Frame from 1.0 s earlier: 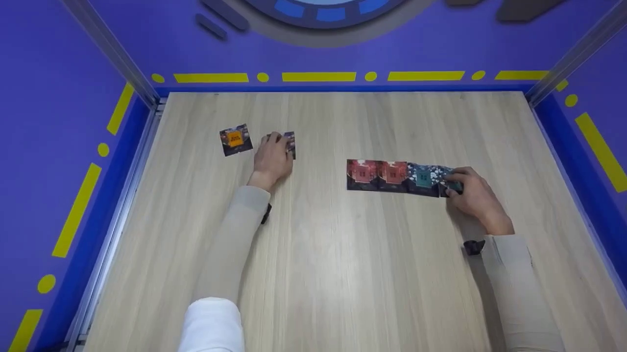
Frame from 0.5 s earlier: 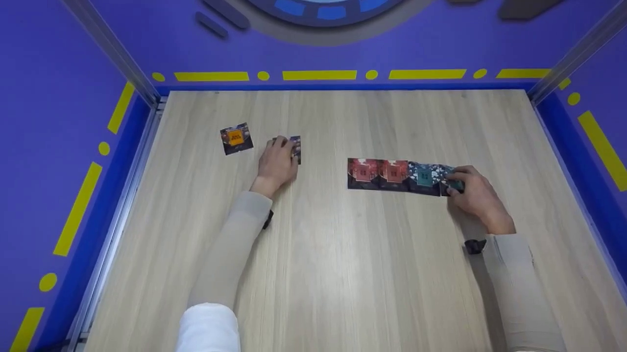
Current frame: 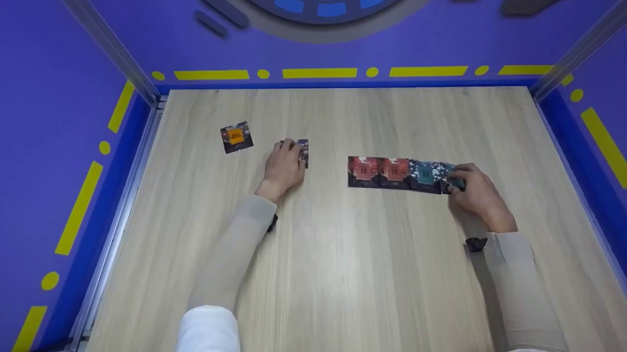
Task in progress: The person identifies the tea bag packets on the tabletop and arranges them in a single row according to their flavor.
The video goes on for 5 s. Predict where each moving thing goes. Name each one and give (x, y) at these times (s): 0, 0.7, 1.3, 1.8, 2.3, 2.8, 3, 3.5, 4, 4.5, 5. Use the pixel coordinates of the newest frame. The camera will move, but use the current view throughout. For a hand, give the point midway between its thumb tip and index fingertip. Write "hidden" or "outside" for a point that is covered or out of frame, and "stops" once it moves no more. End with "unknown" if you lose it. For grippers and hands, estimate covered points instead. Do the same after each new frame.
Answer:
orange-label tea bag packet: (295, 154) (306, 160) (317, 165) (326, 170) (332, 171) stops
left hand: (306, 156) (318, 163) (328, 168) (338, 173) (344, 174) (346, 173) (345, 172) (324, 159) (298, 150) (269, 142) (253, 139)

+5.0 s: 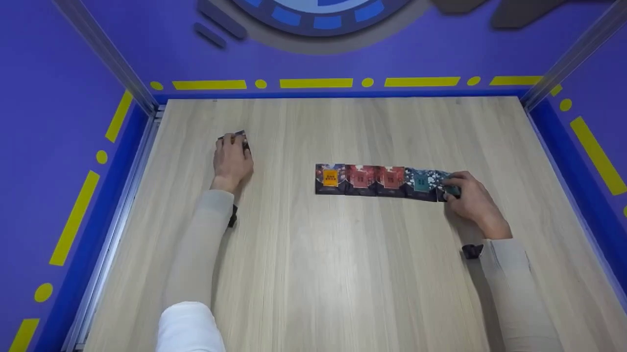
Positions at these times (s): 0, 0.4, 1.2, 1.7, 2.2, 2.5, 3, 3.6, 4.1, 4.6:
orange-label tea bag packet: (233, 146) (234, 145) (243, 153) (251, 158) (260, 162) (267, 167) (279, 173) (293, 176) (296, 177) (299, 178)
left hand: (250, 148) (248, 151) (256, 157) (265, 163) (274, 168) (281, 173) (292, 179) (306, 182) (309, 183) (313, 184)

